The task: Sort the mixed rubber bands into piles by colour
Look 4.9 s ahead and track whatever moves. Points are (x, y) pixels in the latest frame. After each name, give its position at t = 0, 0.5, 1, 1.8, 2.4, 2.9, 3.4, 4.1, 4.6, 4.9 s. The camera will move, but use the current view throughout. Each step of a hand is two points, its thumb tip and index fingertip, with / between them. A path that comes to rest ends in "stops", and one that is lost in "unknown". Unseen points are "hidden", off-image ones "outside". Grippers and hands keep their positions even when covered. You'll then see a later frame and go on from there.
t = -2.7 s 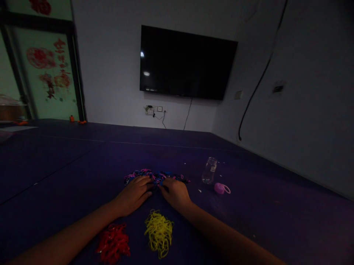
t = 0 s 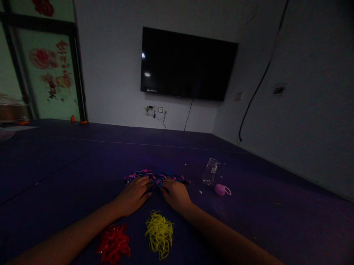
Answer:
left hand: (150, 195)/(155, 187) (150, 194)/(154, 188) (150, 195)/(154, 189) (150, 194)/(159, 191) (151, 198)/(161, 196) (151, 198)/(161, 194) (150, 199)/(162, 194) (151, 200)/(163, 194) (152, 200)/(163, 196) (152, 200)/(164, 193)

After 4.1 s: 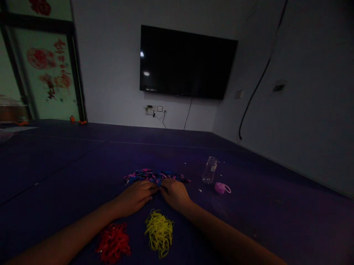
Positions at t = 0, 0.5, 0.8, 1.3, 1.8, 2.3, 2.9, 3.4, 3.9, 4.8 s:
left hand: (151, 199)/(163, 193) (152, 199)/(163, 195) (152, 199)/(163, 192) (144, 187)/(149, 181) (136, 184)/(143, 179) (150, 195)/(158, 194) (149, 194)/(161, 188) (149, 193)/(162, 186) (148, 194)/(162, 188) (135, 182)/(142, 176)

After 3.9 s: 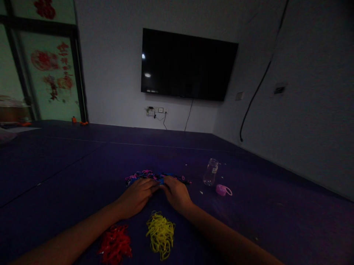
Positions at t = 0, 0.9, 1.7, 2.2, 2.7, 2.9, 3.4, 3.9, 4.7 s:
small bunch of blue rubber bands: (161, 182) (164, 182) (188, 221) hidden hidden hidden (191, 226) (190, 222) hidden
left hand: (149, 195)/(162, 190) (135, 183)/(143, 177) (142, 181)/(147, 178) stops
right hand: (162, 186)/(161, 189) (163, 185)/(163, 187) (188, 223)/(189, 226) (192, 230)/(194, 238) (199, 235)/(191, 240) (201, 233)/(188, 239) (194, 232)/(191, 239) (195, 224)/(187, 226) (192, 230)/(194, 232)

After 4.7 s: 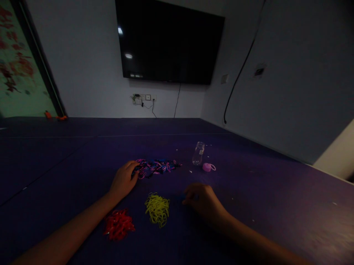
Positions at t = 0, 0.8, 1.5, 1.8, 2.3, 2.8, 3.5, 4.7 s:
mixed pile of pink, blue and black rubber bands: (155, 168) (155, 168) (151, 167) (149, 168) (149, 169) (147, 168) (146, 168) (150, 167)
left hand: (138, 170)/(141, 166) (137, 170)/(141, 166) (122, 168)/(126, 162) (122, 169)/(124, 165) (127, 170)/(128, 169) (128, 171)/(133, 168) (128, 170)/(134, 167) (134, 174)/(142, 173)
right hand: (185, 202)/(186, 203) (180, 199)/(177, 188) (187, 183)/(180, 179) (178, 167)/(172, 164) (169, 160)/(163, 156) (165, 166)/(160, 164) (164, 167)/(160, 166) (170, 167)/(164, 167)

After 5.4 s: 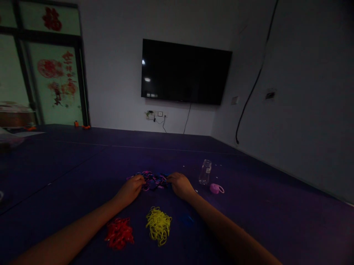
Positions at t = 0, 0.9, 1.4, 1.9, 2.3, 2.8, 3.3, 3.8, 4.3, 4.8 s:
right hand: (173, 184)/(165, 183) (168, 186)/(172, 185) (170, 184)/(170, 185) stops

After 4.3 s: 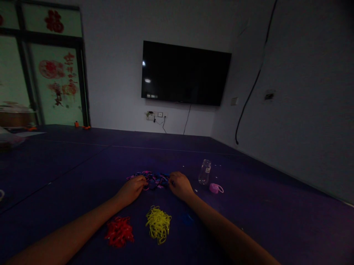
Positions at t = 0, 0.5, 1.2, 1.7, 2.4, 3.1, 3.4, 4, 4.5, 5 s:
right hand: (170, 182)/(169, 184) (170, 181)/(169, 183) (173, 178)/(172, 180) (171, 181)/(172, 183) (171, 181)/(163, 179) (169, 183)/(164, 182) (169, 183)/(164, 183) (170, 180)/(168, 181) (172, 175)/(170, 176) (172, 177)/(167, 177)

